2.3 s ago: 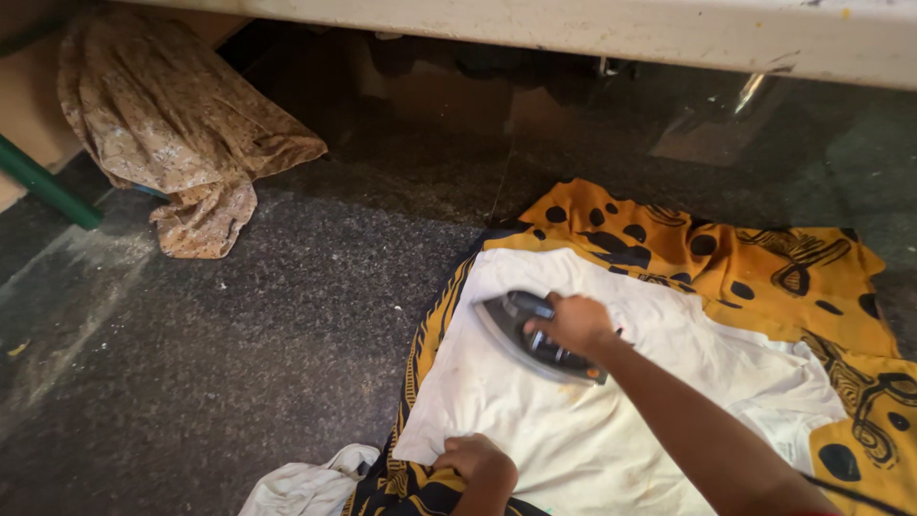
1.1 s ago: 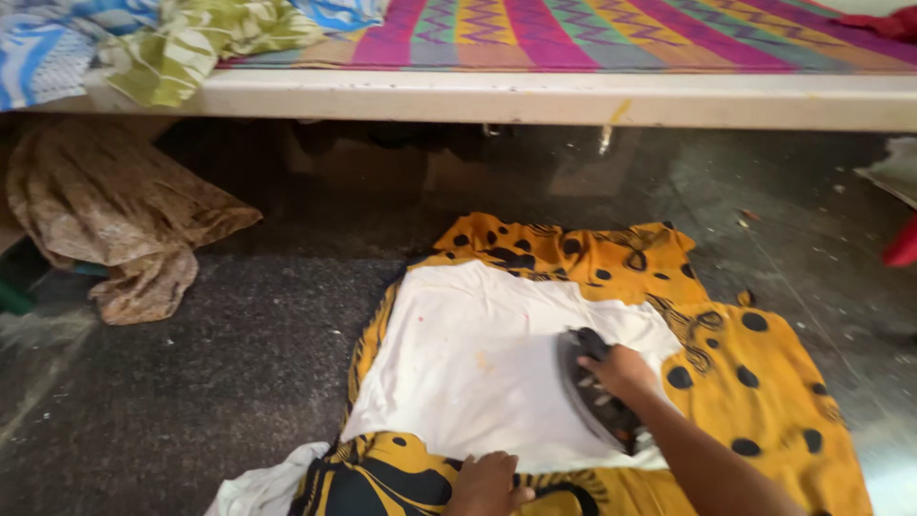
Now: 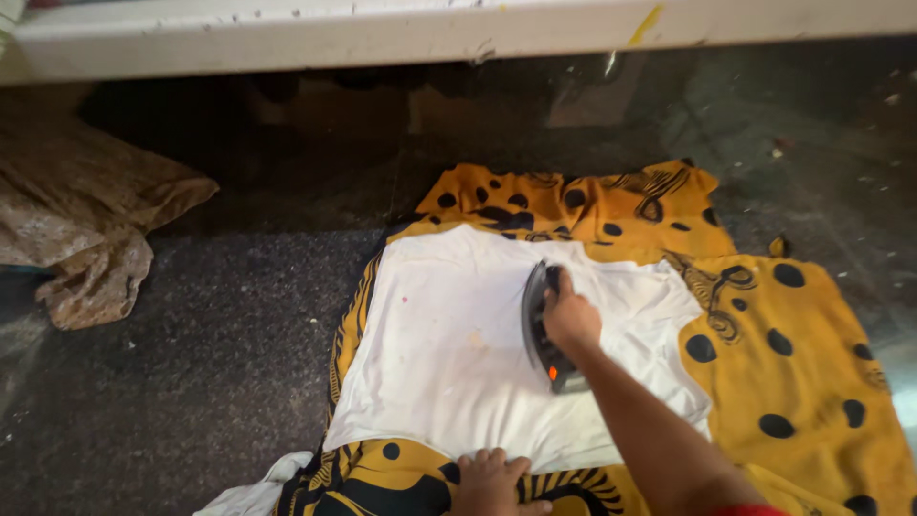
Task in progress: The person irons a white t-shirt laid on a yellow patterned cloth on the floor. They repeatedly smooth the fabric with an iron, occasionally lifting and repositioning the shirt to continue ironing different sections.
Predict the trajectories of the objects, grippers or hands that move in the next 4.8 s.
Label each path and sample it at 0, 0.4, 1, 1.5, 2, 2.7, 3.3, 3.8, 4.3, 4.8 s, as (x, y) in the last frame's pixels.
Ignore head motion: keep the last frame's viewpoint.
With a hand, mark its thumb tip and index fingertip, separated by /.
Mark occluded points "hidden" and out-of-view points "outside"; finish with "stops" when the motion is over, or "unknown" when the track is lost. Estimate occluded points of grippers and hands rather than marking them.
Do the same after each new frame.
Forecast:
black and grey clothes iron: (553, 328) (556, 285) (589, 389) (603, 347) (607, 310) (661, 391) (672, 337) (676, 332) (691, 344) (696, 341)
left hand: (547, 511)/(524, 467) (547, 509)/(521, 468) (543, 474)/(521, 471) (530, 488)/(513, 478) (526, 487)/(505, 391) (542, 498)/(489, 405) (546, 493)/(476, 411) stops
right hand: (548, 293)/(565, 267) (551, 250)/(570, 226) (587, 355)/(606, 323) (601, 310)/(624, 284) (603, 274)/(626, 250) (659, 355)/(675, 319) (675, 300)/(700, 274) (678, 296)/(702, 271) (694, 305)/(722, 279) (697, 301)/(724, 276)

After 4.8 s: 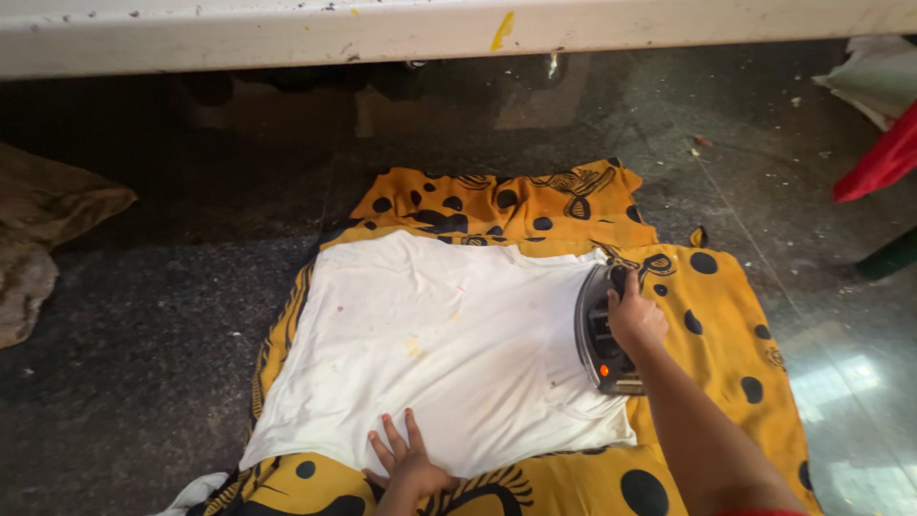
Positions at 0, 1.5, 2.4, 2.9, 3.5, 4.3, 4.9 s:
black and grey clothes iron: (609, 330) (611, 394) (581, 419) (497, 414) (539, 378) (565, 326) (545, 357)
left hand: (467, 483)/(403, 410) (464, 504)/(454, 477) (448, 501)/(398, 479) (450, 505)/(400, 482) (451, 506)/(402, 490) (454, 514)/(412, 504) outside/(406, 505)
right hand: (609, 292)/(633, 268) (607, 382)/(614, 328) (611, 408)/(600, 389) (513, 400)/(515, 386) (530, 358)/(556, 350) (562, 289)/(592, 297) (529, 322)/(558, 309)

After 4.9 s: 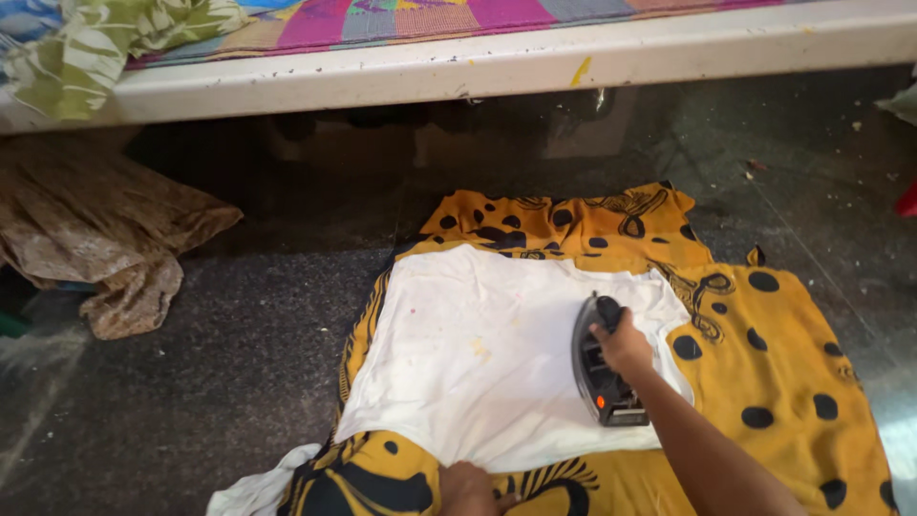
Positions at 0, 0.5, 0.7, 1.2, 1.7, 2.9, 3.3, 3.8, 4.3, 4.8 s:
black and grey clothes iron: (606, 361) (559, 385) (562, 370) (567, 311) (576, 322) (545, 355) (545, 303) (552, 321) (533, 400) (529, 400)
left hand: (520, 502)/(475, 488) (520, 500)/(479, 490) (518, 504)/(475, 489) (492, 478)/(480, 474) (499, 479)/(476, 468) (521, 503)/(489, 485) (514, 497)/(484, 486) (511, 489)/(485, 481) (519, 500)/(493, 493) (468, 469)/(453, 456)
right hand: (591, 327)/(619, 317) (552, 355)/(574, 333) (554, 338)/(578, 323) (563, 279)/(590, 269) (568, 291)/(592, 286) (537, 325)/(555, 296) (537, 273)/(558, 249) (539, 291)/(565, 271) (520, 372)/(540, 340) (518, 376)/(536, 337)

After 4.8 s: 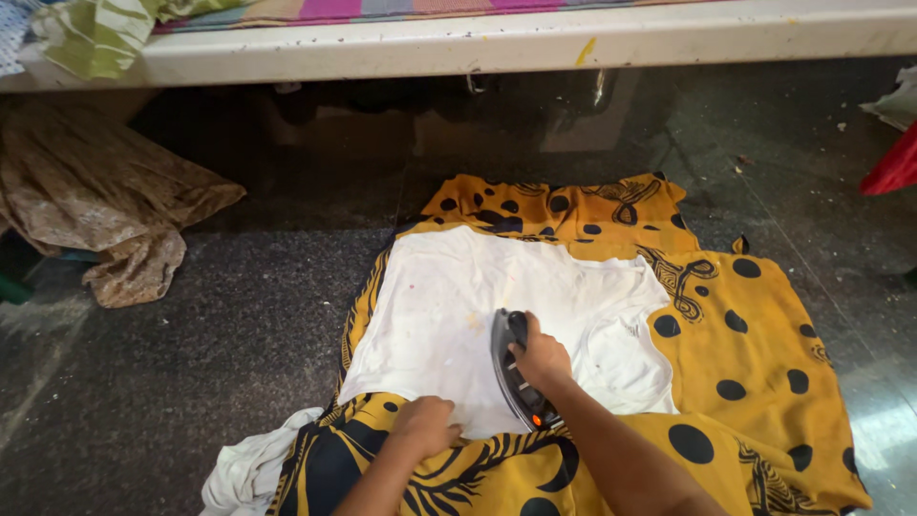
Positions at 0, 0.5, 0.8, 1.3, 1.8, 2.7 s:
black and grey clothes iron: (521, 370) (512, 364) (511, 357) (511, 322) (522, 265) (514, 373)
left hand: (463, 431)/(448, 420) (483, 447)/(462, 412) (484, 435)/(468, 394) (481, 452)/(474, 403) (483, 436)/(475, 430) (470, 457)/(467, 437)
right hand: (512, 346)/(530, 311) (504, 337)/(523, 308) (507, 327)/(527, 301) (506, 289)/(528, 269) (516, 232)/(539, 219) (505, 341)/(527, 310)

